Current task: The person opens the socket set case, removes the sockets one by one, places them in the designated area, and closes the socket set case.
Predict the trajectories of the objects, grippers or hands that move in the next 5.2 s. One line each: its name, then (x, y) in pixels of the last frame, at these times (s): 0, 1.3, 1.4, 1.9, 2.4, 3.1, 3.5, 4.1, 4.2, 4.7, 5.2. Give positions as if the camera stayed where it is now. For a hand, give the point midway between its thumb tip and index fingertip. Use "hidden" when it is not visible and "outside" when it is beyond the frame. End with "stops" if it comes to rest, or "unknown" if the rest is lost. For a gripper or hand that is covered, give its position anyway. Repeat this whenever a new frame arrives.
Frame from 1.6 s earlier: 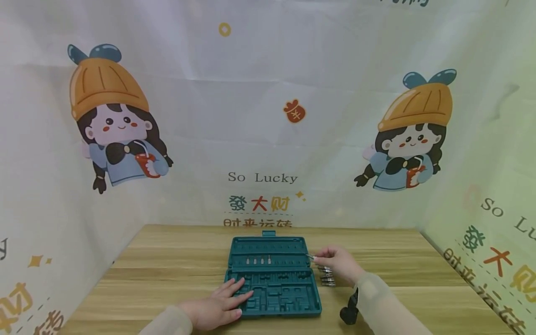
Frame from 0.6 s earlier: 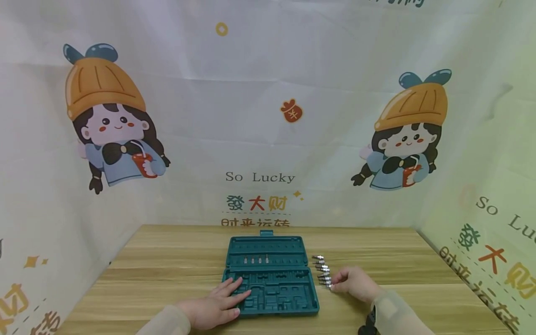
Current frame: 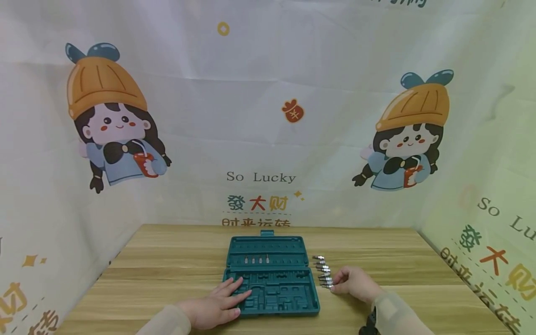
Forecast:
silver bit socket: (268, 260) (268, 260) (267, 260) (267, 261) (267, 259) (267, 260) (267, 258) (273, 254) (276, 253) (295, 256) (316, 266)
right hand: (322, 279) (261, 248) (260, 250) (262, 252) (262, 253) (262, 251) (261, 249) (266, 248) (268, 247) (288, 248) (309, 259)

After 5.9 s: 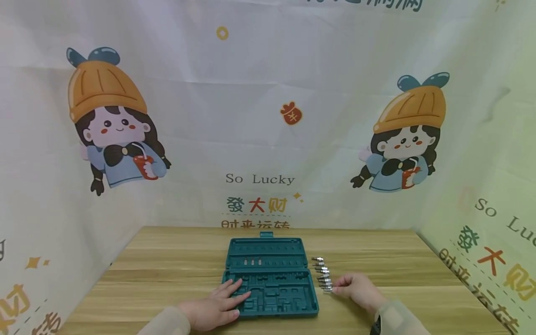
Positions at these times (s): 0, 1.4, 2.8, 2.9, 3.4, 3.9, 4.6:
right hand: (321, 281) (292, 256) (251, 254) stops

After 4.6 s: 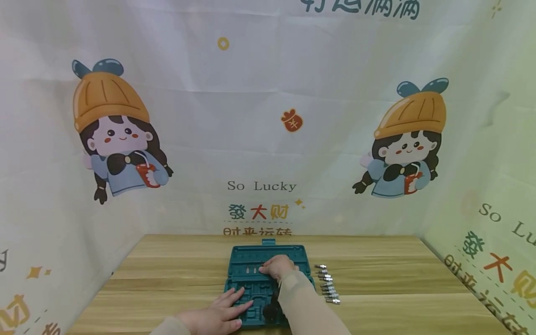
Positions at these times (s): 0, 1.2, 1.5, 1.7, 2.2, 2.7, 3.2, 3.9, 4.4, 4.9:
silver bit socket: (261, 269) (262, 263) (264, 261) (271, 260) (300, 262) (318, 272) (331, 296) (333, 304) stops
right hand: (256, 261) (255, 255) (257, 255) (263, 254) (291, 255) (310, 266) (321, 286) (326, 296) (316, 279) (278, 259)

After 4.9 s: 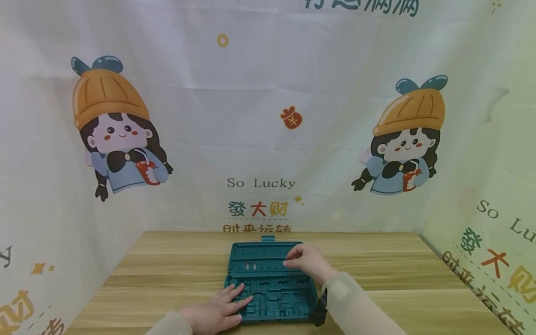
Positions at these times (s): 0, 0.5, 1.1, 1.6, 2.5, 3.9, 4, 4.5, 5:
silver bit socket: (255, 267) (255, 267) (254, 266) (253, 267) (254, 266) (255, 261) (256, 260) (277, 255) (301, 264)
right hand: (277, 255) (254, 248) (247, 255) (248, 257) (250, 258) (249, 254) (250, 254) (270, 250) (293, 258)

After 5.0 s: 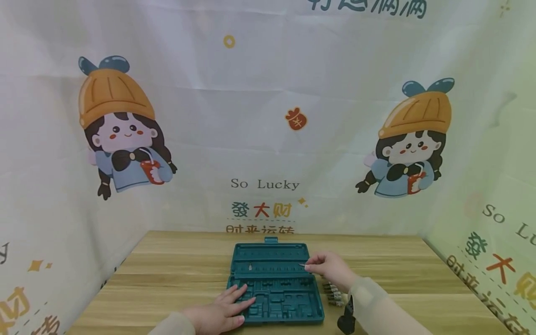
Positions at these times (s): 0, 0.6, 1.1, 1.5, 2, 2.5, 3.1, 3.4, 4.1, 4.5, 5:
silver bit socket: (304, 265) (330, 287) (337, 306) stops
right hand: (296, 259) (320, 280) (328, 296) (330, 298) (323, 284) (277, 257) (247, 249) (245, 252) (246, 260) stops

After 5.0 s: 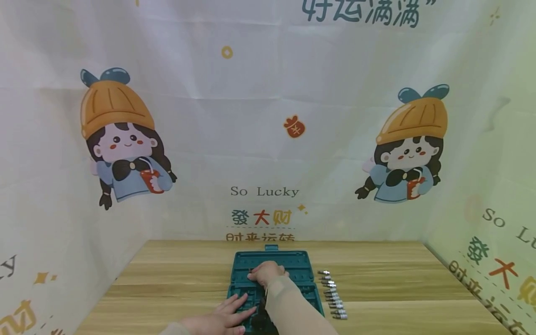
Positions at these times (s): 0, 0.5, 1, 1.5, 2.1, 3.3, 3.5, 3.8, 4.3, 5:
silver bit socket: (250, 274) (250, 270) (263, 271) (287, 269) (314, 277) (341, 321) (341, 320) (341, 321) (342, 322) hidden
right hand: (246, 268) (246, 263) (256, 264) (280, 263) (307, 271) (332, 310) (333, 312) (334, 311) (317, 275) (297, 251)

